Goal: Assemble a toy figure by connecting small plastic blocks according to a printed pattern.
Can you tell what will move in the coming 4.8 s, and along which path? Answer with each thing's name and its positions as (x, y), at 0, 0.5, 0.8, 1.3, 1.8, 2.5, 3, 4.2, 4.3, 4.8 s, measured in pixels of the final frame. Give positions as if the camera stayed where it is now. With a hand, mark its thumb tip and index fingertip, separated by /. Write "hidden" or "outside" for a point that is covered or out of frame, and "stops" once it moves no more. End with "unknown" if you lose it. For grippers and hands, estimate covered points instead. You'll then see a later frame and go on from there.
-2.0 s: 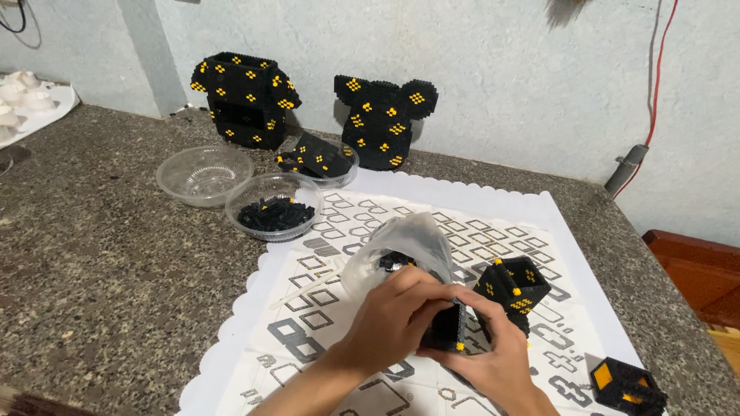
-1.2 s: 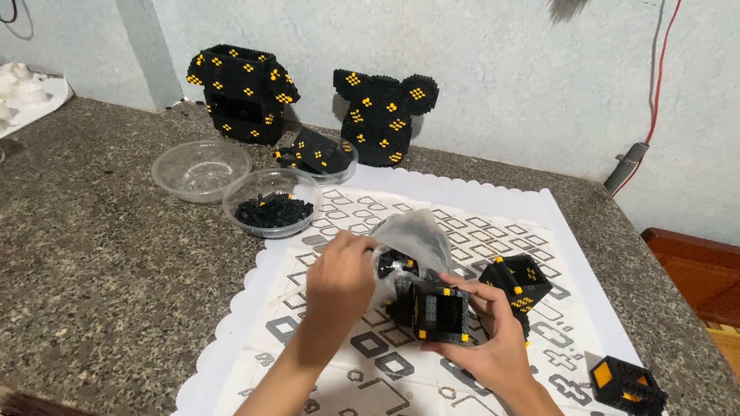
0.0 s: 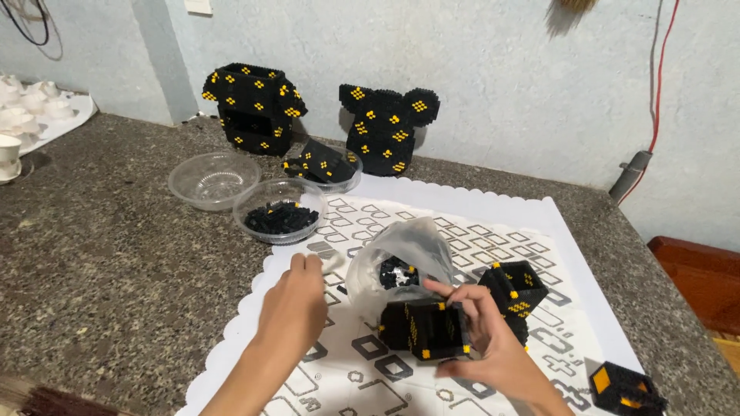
black and yellow block leg: (428, 329) (436, 344) (437, 342) (437, 340) (425, 330) (436, 332) (436, 333) (460, 321) (456, 318) (449, 303)
small white plastic tool: (332, 262) (458, 305) (459, 296) (455, 284) hidden hidden hidden hidden hidden hidden
left hand: (292, 302)/(313, 278) (429, 314)/(451, 299) (426, 314)/(451, 290) (422, 301)/(447, 282) (300, 310)/(330, 283) (449, 299)/(463, 293) (448, 289)/(458, 296) (430, 294)/(450, 284) (422, 292)/(440, 281) (420, 288)/(429, 282)
right hand: (436, 366)/(451, 307) (453, 321)/(439, 313) (453, 322)/(440, 288) (452, 322)/(434, 304) (439, 362)/(424, 302) (419, 355)/(431, 301) (418, 361)/(422, 320) (430, 345)/(463, 288) (433, 338)/(462, 288) (445, 320)/(455, 282)

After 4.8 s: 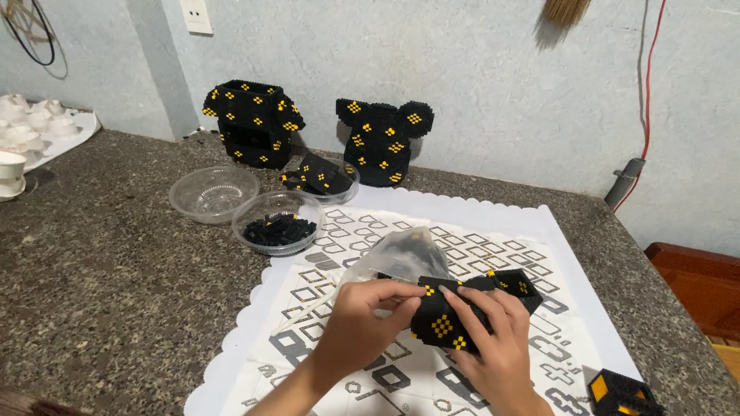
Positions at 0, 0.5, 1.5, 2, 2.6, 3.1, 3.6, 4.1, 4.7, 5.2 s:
black and yellow block leg: (444, 315) (439, 316) (426, 351) (449, 356) (443, 349) (432, 347) stops
left hand: (416, 301)/(425, 295) (411, 305)/(410, 313) (425, 318)/(436, 302) (441, 326)/(436, 327) (444, 308)/(455, 306) (439, 294)/(447, 289) (454, 303)/(457, 291) (447, 302)/(459, 292) (455, 311)/(468, 303) (460, 313)/(474, 300)
right hand: (442, 333)/(451, 294) (452, 331)/(439, 295) (461, 385)/(429, 308) (453, 331)/(432, 308) (448, 326)/(434, 304) (453, 310)/(445, 286) (462, 307)/(465, 292) (463, 311)/(459, 288) stops

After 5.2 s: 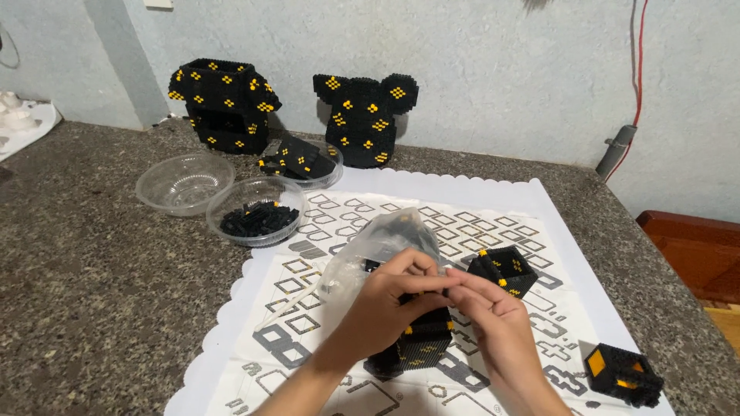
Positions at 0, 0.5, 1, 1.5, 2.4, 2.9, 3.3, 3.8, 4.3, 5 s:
small black block piece: hidden hidden hidden (441, 313) (443, 300) (447, 299) (451, 297) (451, 304) hidden hidden
left hand: (446, 298)/(460, 284) (450, 302)/(454, 292) (451, 316)/(445, 303) (444, 325)/(440, 310) (444, 310)/(446, 295) (446, 315)/(449, 298) (446, 302)/(447, 285) (450, 303)/(446, 290) (443, 300)/(448, 294) (439, 297)/(443, 296)
right hand: (452, 297)/(447, 270) (459, 300)/(453, 281) (456, 304)/(448, 292) (456, 314)/(446, 312) (450, 309)/(438, 287) (449, 312)/(446, 291) (460, 302)/(462, 280) (466, 302)/(463, 297) (456, 316)/(461, 302) (460, 311)/(469, 291)

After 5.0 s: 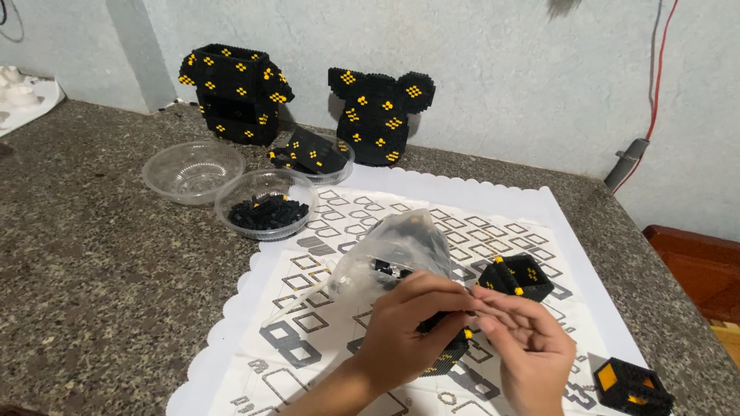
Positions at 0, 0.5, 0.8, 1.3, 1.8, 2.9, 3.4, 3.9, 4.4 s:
left hand: (468, 308)/(474, 308) (467, 316)/(458, 303) (466, 315)/(457, 309) (470, 311)/(460, 297) (478, 319)/(466, 299) (475, 304)/(468, 284) (469, 300)/(467, 284) (469, 291)/(470, 277) (470, 292)/(468, 283)
right hand: (480, 321)/(490, 301) (473, 322)/(481, 306) (473, 322)/(478, 313) (486, 315)/(474, 297) (487, 312)/(477, 291) (483, 308)/(478, 281) (476, 312)/(475, 287) (484, 305)/(481, 281) (484, 309)/(484, 291)

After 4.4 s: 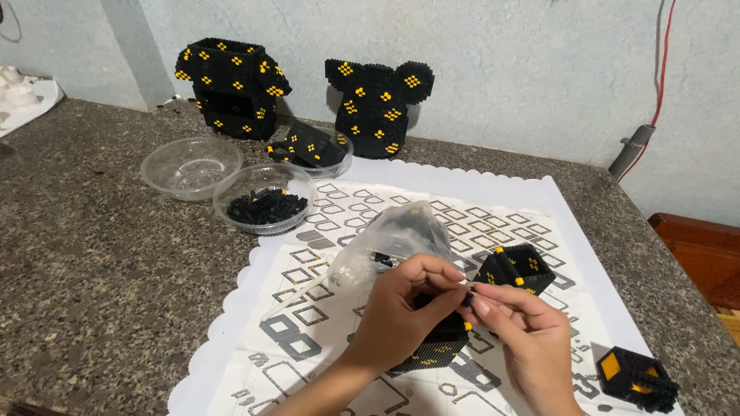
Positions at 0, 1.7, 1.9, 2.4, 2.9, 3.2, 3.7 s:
small black block piece: (468, 298) hidden (371, 324) (351, 343) (350, 342) (351, 344) (346, 349)
left hand: (462, 291)/(460, 282) (304, 290)/(354, 261) (323, 291)/(340, 268) (296, 306)/(325, 296) (305, 293)/(317, 293) (277, 257)/(283, 241) (171, 237)/(180, 227)
right hand: (479, 308)/(479, 289) (369, 352)/(358, 333) (374, 335)/(367, 312) (362, 353)/(351, 317) (364, 350)/(348, 314) (362, 349)/(348, 321) (358, 354)/(344, 345)

